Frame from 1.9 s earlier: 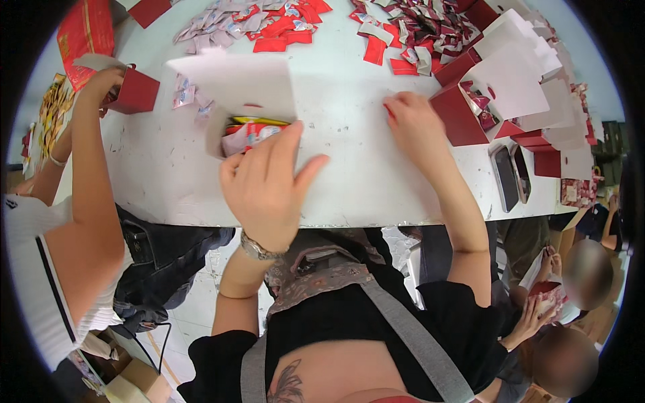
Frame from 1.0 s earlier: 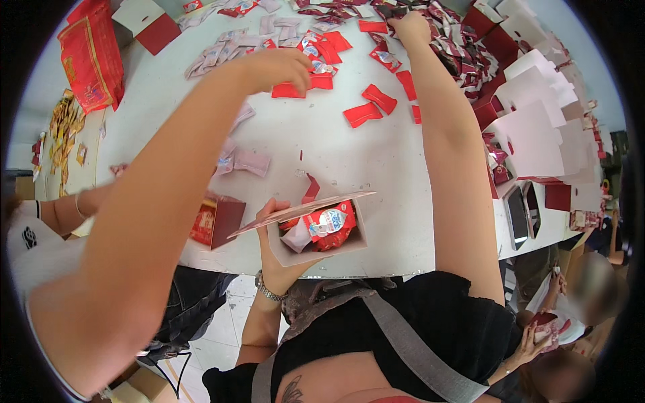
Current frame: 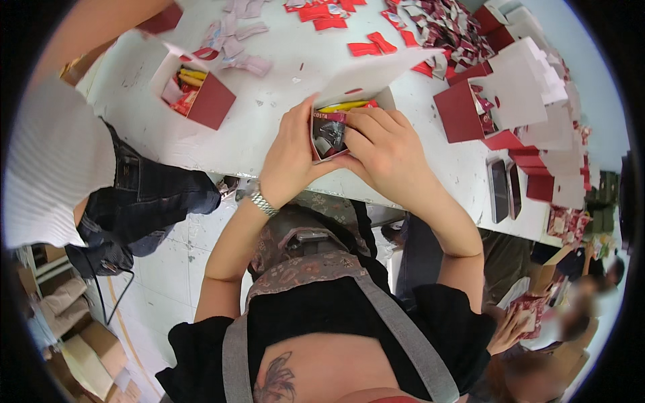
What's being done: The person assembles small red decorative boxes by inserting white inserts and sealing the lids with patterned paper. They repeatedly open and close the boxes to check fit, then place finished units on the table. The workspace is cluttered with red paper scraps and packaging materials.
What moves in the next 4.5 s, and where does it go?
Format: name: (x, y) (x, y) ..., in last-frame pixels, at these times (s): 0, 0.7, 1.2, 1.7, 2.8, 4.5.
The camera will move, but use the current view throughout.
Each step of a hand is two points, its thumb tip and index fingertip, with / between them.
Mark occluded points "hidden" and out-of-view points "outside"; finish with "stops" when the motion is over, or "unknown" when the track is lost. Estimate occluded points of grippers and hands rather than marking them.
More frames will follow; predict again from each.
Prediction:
red gift box with patterned lid: (348, 123) (474, 114) stops
red gift box with patterned lid: (197, 93) (260, 77) (303, 92) (297, 83) (405, 87) (355, 57)
red gift box with patterned lid: (161, 18) (161, 18) (161, 18) (161, 18) (258, 81) (270, 83)
maroon snack packet: (329, 134) (449, 91) hidden hidden hidden hidden
maroon snack packet: hidden hidden outside hidden (416, 68) (416, 68)
left hand: (338, 163)/(312, 97) (283, 110)/(286, 96) (307, 126)/(264, 70) (303, 116)/(256, 60) (254, 123)/(249, 85) (272, 116)/(224, 61)
right hand: (347, 165)/(346, 125) (327, 23)/(333, 9) outside unknown

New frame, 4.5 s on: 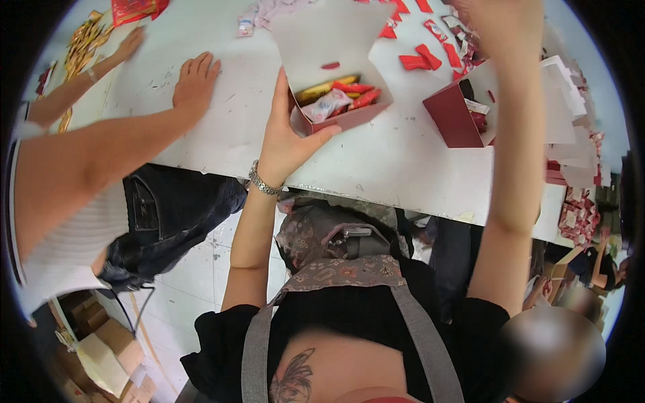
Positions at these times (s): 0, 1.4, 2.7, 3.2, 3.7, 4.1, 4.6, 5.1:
red gift box with patterned lid: (462, 113) (454, 119) (453, 125) (453, 125) (453, 125) (453, 125) hidden hidden
red gift box with patterned lid: (339, 99) (378, 141) (386, 161) (357, 239) (346, 300) (356, 296) (352, 288) (352, 287)
left hand: (338, 133)/(282, 69) (366, 171)/(362, 93) (355, 138)/(357, 142) (352, 222)/(342, 200) (335, 272)/(335, 269) (347, 278)/(341, 270) (340, 270)/(337, 265) (339, 263)/(337, 258)
right hand: (388, 47)/(392, 16) (459, 146)/(475, 146) (390, 167)/(399, 153) (375, 227)/(383, 219) (363, 279)/(378, 261) (364, 281)/(373, 269) (367, 274)/(375, 258) (369, 269)/(376, 259)

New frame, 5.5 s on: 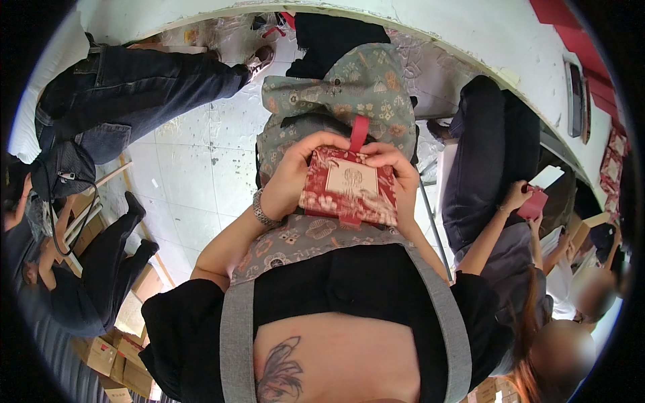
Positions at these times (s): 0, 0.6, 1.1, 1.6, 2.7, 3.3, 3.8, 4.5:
red gift box with patterned lid: (349, 186) (347, 199) (362, 139) (357, 154) (341, 148) (352, 138) (338, 184) (338, 185)
left hand: (342, 167)/(347, 149) (334, 182)/(340, 174) (348, 161)/(356, 105) (356, 184)/(345, 135) (360, 186)/(344, 125) (354, 168)/(349, 139) (340, 195)/(334, 181) (336, 215)/(331, 201)
right hand: (368, 169)/(367, 165) (365, 193)/(368, 183) (400, 137)/(386, 110) (365, 195)/(364, 154) (375, 174)/(365, 143) (361, 164)/(365, 143) (342, 195)/(345, 184) (342, 212)/(342, 204)

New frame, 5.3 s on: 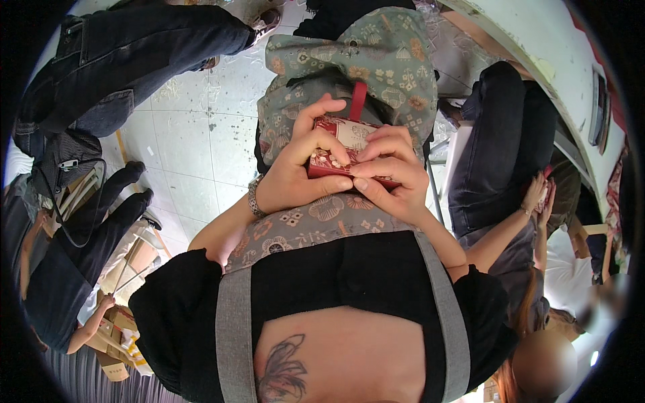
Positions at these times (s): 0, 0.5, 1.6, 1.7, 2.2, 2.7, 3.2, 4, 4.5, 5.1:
red gift box with patterned lid: hidden hidden hidden hidden hidden hidden hidden (440, 1) (377, 133) (370, 129)
red gift box with patterned lid: (350, 151) (346, 142) (380, 78) (379, 79) (330, 49) (348, 59) (324, 44) hidden hidden hidden
left hand: (349, 187)/(340, 165) (352, 176)/(341, 160) (345, 46)/(378, 44) (342, 45)/(376, 43) (307, 28)/(331, 17) (324, 26)/outside (261, 15)/outside unknown
right hand: (354, 182)/(355, 174) (354, 174)/(356, 164) (369, 149)/(380, 142) (369, 147)/(379, 140) (359, 115)/(369, 89) (421, 70)/(388, 33) (397, 69)/(374, 17) (504, 56)/(536, 46) (395, 173)/(404, 137) (391, 133)/(407, 109)

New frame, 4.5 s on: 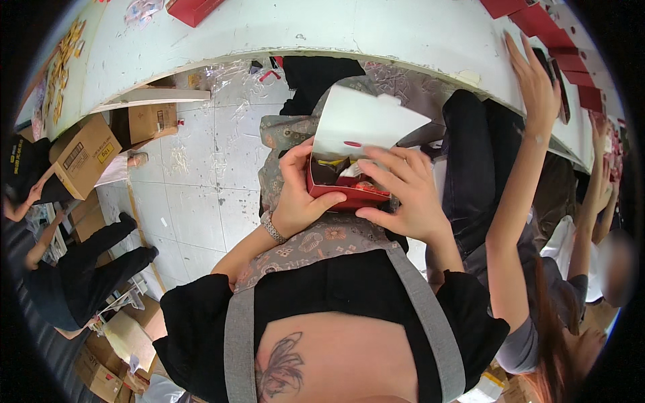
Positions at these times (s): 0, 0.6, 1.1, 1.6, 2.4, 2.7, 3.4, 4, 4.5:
red gift box with patterned lid: (346, 181) (341, 180) (338, 177) (340, 189) (334, 177) (331, 175) (338, 193) (337, 193) (344, 195)
left hand: (347, 199)/(314, 145) (324, 178)/(307, 152) (319, 162)/(316, 162) (336, 187)/(323, 168) (317, 156)/(312, 155) (308, 149)/(307, 151) (328, 170)/(321, 169) (325, 168)/(329, 151) (331, 170)/(334, 163)
right hand: (362, 208)/(363, 178) (355, 179)/(365, 157) (357, 163)/(358, 149) (358, 196)/(363, 184) (355, 171)/(360, 156) (352, 177)/(353, 148) (355, 184)/(365, 154) (352, 174)/(352, 154) (349, 177)/(347, 169)

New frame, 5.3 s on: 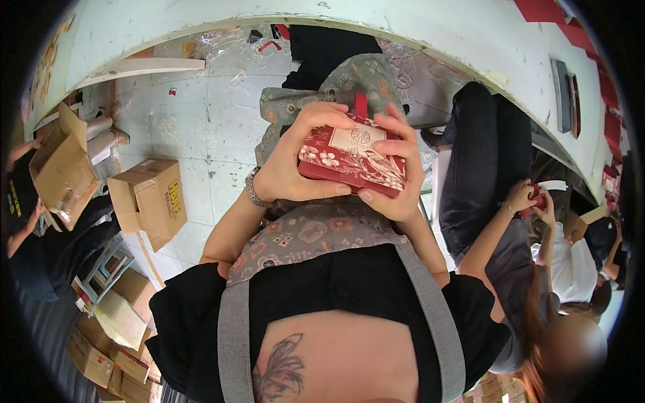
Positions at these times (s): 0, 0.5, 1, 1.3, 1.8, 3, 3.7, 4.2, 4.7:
red gift box with patterned lid: (353, 157) (357, 153) (344, 157) (342, 154) (341, 153) (326, 143) (329, 149) (322, 133) (333, 125)
left hand: (345, 193)/(344, 135) (355, 179)/(345, 140) (356, 187)/(348, 140) (355, 187)/(347, 140) (359, 183)/(343, 136) (285, 129)/(310, 87) (316, 149)/(315, 100) (300, 124)/(317, 101) (315, 120)/(328, 98)
right hand: (352, 192)/(375, 147) (366, 182)/(375, 153) (370, 174)/(363, 148) (369, 176)/(362, 151) (364, 174)/(355, 147) (349, 195)/(366, 95) (364, 139)/(351, 109) (367, 132)/(352, 99) (375, 117)/(353, 93)

